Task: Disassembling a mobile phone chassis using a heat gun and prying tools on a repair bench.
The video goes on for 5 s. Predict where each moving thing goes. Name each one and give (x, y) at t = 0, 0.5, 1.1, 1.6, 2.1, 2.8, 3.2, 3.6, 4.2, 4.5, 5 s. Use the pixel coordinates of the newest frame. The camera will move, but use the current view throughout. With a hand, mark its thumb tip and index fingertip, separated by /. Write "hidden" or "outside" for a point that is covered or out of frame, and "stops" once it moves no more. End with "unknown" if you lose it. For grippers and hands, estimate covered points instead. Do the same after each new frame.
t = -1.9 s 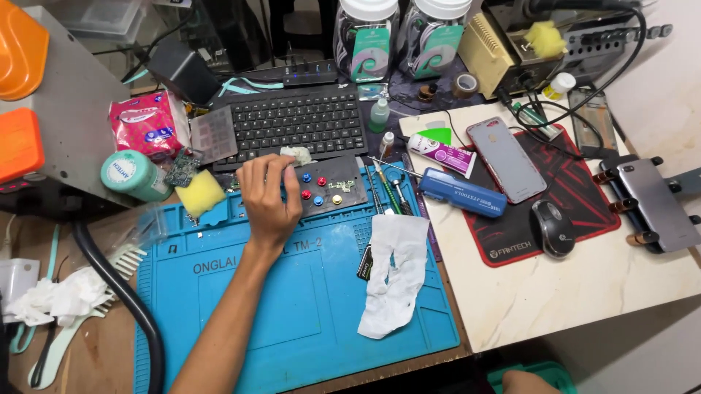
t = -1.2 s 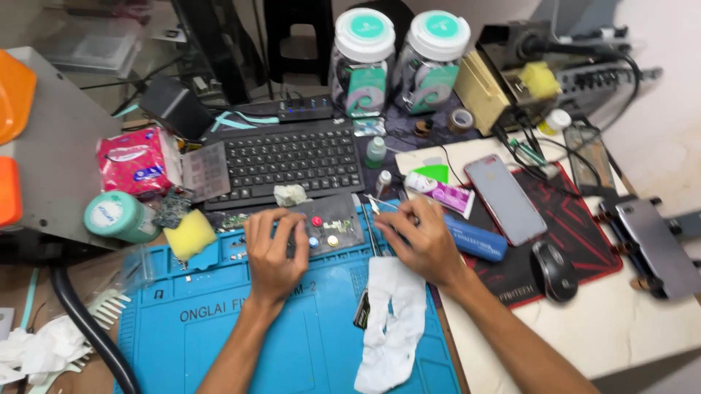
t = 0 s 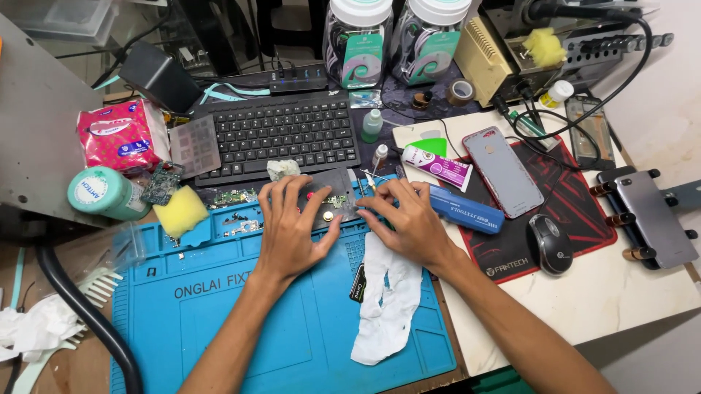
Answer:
grey phone back cover: (504, 172) (504, 172) (504, 172) (504, 172) (504, 172) (504, 172) (496, 172) (490, 164) stops
left hand: (337, 216)/(328, 193) (337, 214)/(338, 206) (288, 198)/(302, 188) (318, 202)/(321, 190) (343, 216)/(349, 202) (342, 221)/(354, 214) (422, 217)/(428, 214) (481, 185)/(487, 184) (464, 205)/(469, 204) stops
right hand: (363, 212)/(361, 205) (359, 216)/(358, 204) (347, 224)/(343, 210) (347, 216)/(343, 205) (364, 209)/(357, 209) (384, 201)/(402, 211) (497, 170)/(514, 161) (490, 177)/(508, 157) (478, 192)/(506, 157) stops

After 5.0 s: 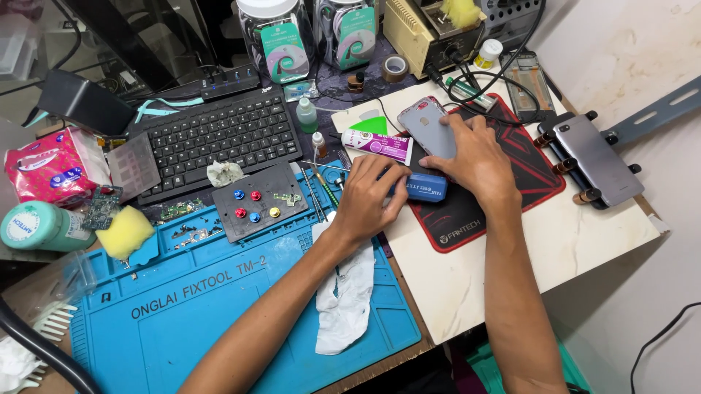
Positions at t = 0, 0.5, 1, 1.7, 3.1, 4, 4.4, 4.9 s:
pink phone chassis: (434, 135) (432, 134) (432, 135) (433, 134) (380, 153) (370, 154) (297, 188) (330, 237)
grey phone back cover: (433, 131) (431, 130) (432, 131) (434, 130) (399, 121) (432, 126) (444, 137) (444, 137)
left hand: (403, 177)/(408, 175) (403, 177)/(407, 175) (403, 178)/(407, 176) (402, 179)/(407, 177) (342, 123)/(385, 112) (361, 136)/(357, 117) (301, 177)/(289, 150) (335, 226)/(329, 189)
right hand: (424, 165)/(444, 123) (423, 161)/(444, 122) (422, 160)/(444, 122) (425, 157)/(444, 120) (385, 150)/(406, 107) (411, 146)/(426, 116) (368, 180)/(369, 157) (463, 212)/(487, 176)

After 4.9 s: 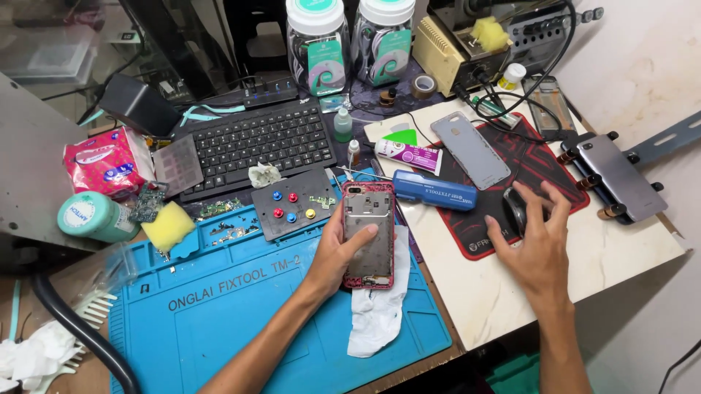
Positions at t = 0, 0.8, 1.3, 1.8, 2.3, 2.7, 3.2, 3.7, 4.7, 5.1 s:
left hand: (374, 226)/(364, 192) (360, 229)/(354, 196) (358, 230)/(355, 199) (357, 230)/(356, 201) (358, 229)/(357, 200) (359, 230)/(358, 202) (359, 229)/(358, 201) (359, 230)/(358, 199) (363, 232)/(360, 201) (364, 234)/(360, 200)
right hand: (492, 220)/(516, 186) (515, 220)/(520, 194) (510, 219)/(515, 195) (512, 221)/(516, 197) (511, 220)/(519, 195) (511, 221)/(526, 199) (512, 221)/(525, 194) (513, 220)/(527, 196) (514, 220)/(517, 195) (516, 218)/(521, 191)

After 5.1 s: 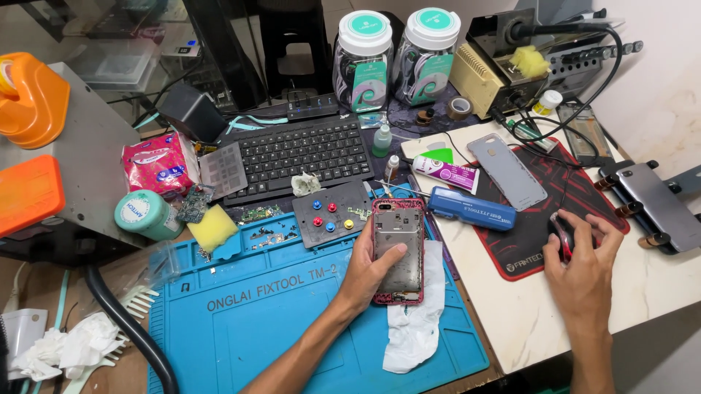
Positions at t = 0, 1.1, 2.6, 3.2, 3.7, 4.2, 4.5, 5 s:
pink phone chassis: (398, 252) (396, 237) (286, 203) (243, 195) (191, 193) (187, 193) (205, 193) (264, 202)
small green circuit board: (357, 212) (357, 212) (357, 212) (363, 222) (341, 231) (281, 252) (249, 263) (249, 263)
left hand: (405, 245)/(399, 213) (406, 232)/(399, 201) (281, 208)/(281, 169) (236, 205)/(231, 160) (181, 206)/(176, 164) (180, 205)/(178, 167) (198, 202)/(195, 166) (258, 195)/(260, 166)
right hand: (555, 239)/(561, 213) (465, 199)/(461, 183) (347, 247)/(336, 185) (368, 233)/(369, 221) (345, 244)/(343, 230) (254, 269)/(247, 254) (274, 260)/(270, 246) (345, 244)/(341, 189)

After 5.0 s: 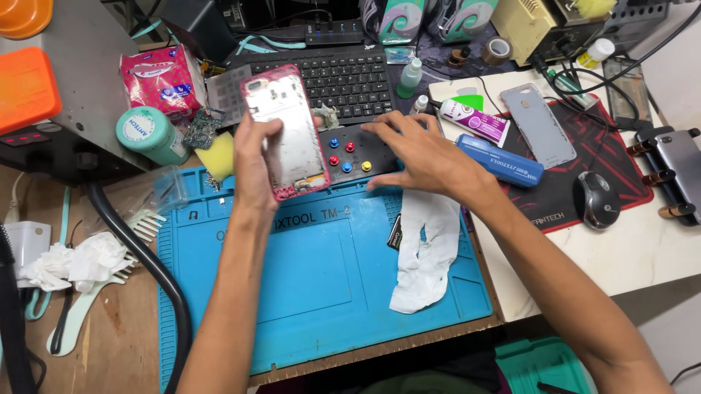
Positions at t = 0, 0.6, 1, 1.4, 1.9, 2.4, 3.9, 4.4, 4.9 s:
pink phone chassis: (286, 132) (269, 127) (106, 128) (27, 199) (17, 197) (47, 192) (373, 185) (376, 184) (392, 186)
black board holder with coloured knobs: (357, 152) (353, 154) (344, 159) (166, 95) outside outside hidden hidden hidden
left hand: (281, 124)/(282, 92) (264, 122)/(257, 79) (82, 123)/(38, 133) (32, 179)/(16, 157) (21, 179)/outside (57, 173)/(6, 183) (372, 162)/(370, 144) (368, 180)/(375, 138) (392, 173)/(398, 133)
right hand: (366, 187)/(366, 129) (370, 193)/(360, 123) (359, 195)/(351, 127) (201, 148)/(164, 51) (17, 145)/outside (10, 149)/outside (413, 168)/(409, 164) (417, 176)/(417, 170) (429, 159)/(426, 144)

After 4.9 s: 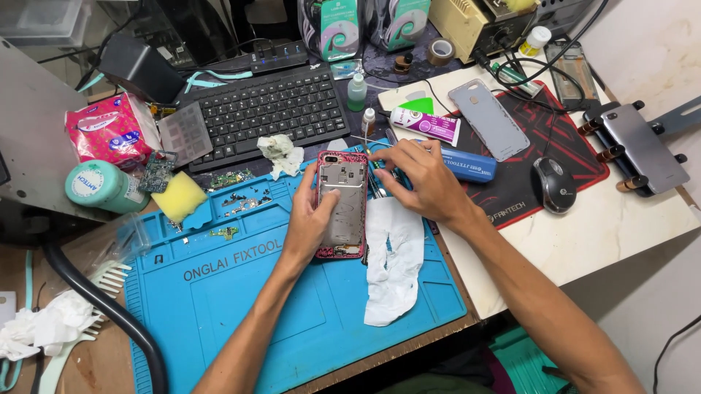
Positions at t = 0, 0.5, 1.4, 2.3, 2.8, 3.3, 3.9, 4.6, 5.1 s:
pink phone chassis: (342, 205) (346, 212) (343, 213) (342, 213) (343, 213) (343, 214) (333, 221) (280, 263) (280, 263)
left hand: (339, 192)/(340, 151) (341, 202)/(350, 170) (343, 198)/(349, 158) (342, 200)/(347, 157) (348, 195)/(348, 161) (343, 198)/(348, 163) (333, 200)/(324, 177) (126, 223)/(156, 252) outside
right hand: (376, 172)/(371, 157) (362, 185)/(357, 158) (361, 185)/(354, 155) (361, 184)/(354, 153) (362, 185)/(354, 155) (361, 183)/(353, 153) (349, 185)/(346, 164) (202, 231)/(208, 212) (5, 312)/(19, 290)

